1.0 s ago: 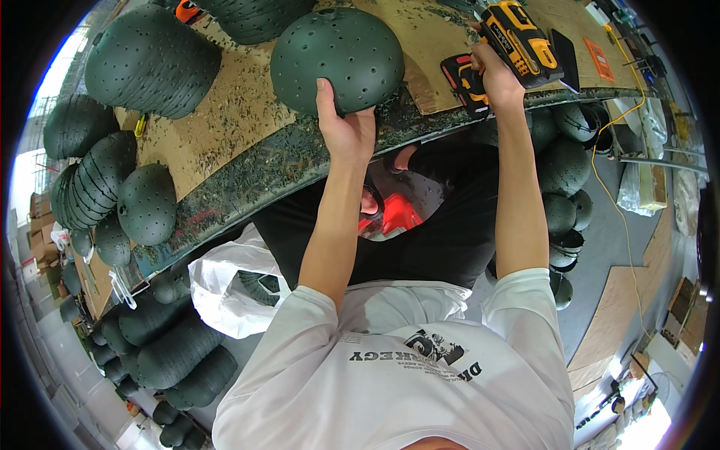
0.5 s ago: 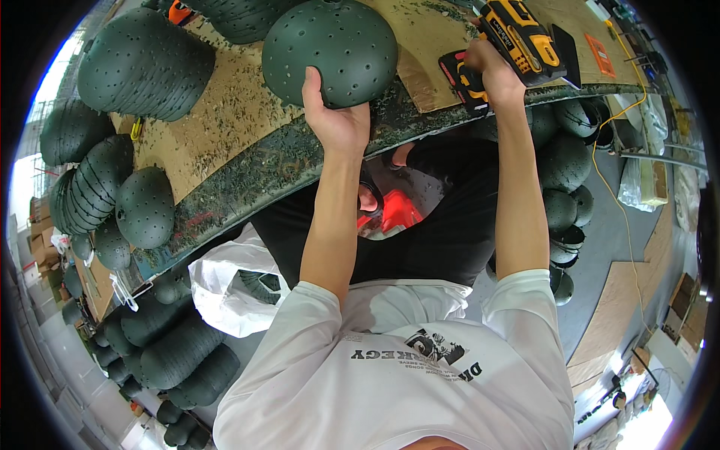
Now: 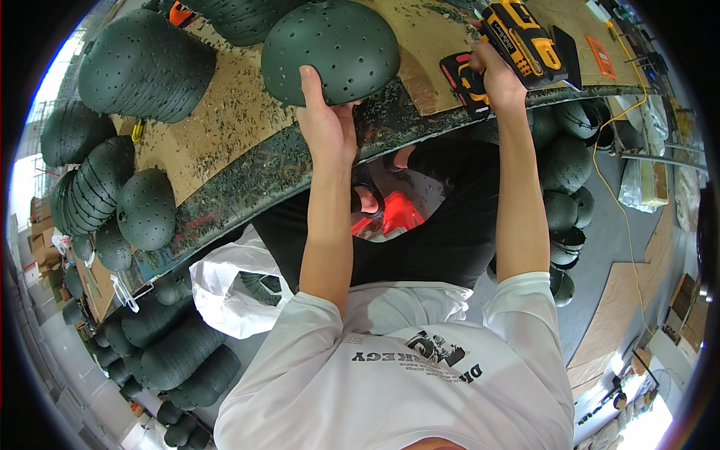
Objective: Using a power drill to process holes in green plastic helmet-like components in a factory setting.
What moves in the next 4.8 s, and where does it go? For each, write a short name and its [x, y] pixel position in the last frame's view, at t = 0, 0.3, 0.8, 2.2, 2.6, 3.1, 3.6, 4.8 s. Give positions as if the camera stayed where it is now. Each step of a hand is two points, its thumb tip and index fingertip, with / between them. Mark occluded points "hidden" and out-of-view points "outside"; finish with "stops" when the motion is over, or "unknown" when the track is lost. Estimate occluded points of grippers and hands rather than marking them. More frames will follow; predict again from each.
green perforated helmet shell: [331, 52] [330, 57] [328, 58] [314, 54] [313, 56] [302, 58] [314, 105] [393, 174]
yellow and black cordless drill: [511, 48] [511, 49] [512, 49] [512, 46] [515, 46] [483, 205] [453, 220] [481, 238]
left hand: [299, 69]/[316, 53] [300, 79]/[322, 77] [293, 84]/[318, 80] [299, 89]/[305, 82] [307, 95]/[304, 85] [254, 121]/[259, 103] [236, 189]/[244, 159] [248, 209]/[270, 190]
right hand: [476, 44]/[471, 24] [477, 44]/[472, 25] [477, 45]/[472, 25] [479, 43]/[474, 26] [482, 42]/[478, 25] [463, 227]/[449, 191] [428, 255]/[409, 220] [463, 251]/[443, 237]

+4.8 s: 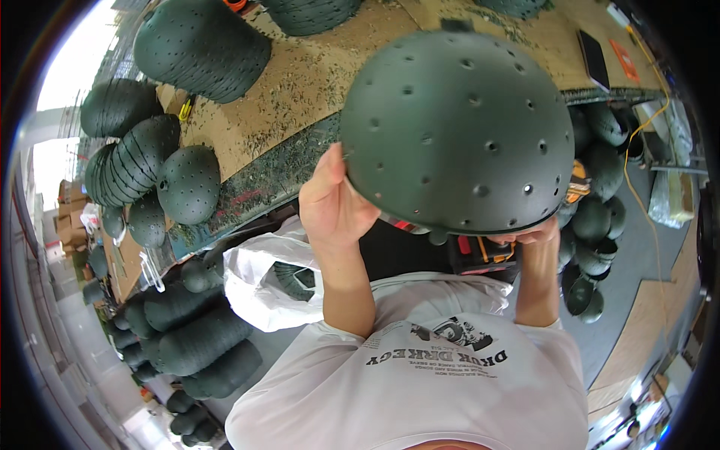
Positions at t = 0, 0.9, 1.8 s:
yellow and black cordless drill: [529, 214] [464, 217] [473, 208]
left hand: [314, 158]/[342, 137] [384, 140]/[396, 178] [376, 156]/[379, 164]
right hand: [512, 228]/[493, 213] [485, 225]/[472, 211] [483, 228]/[472, 214]

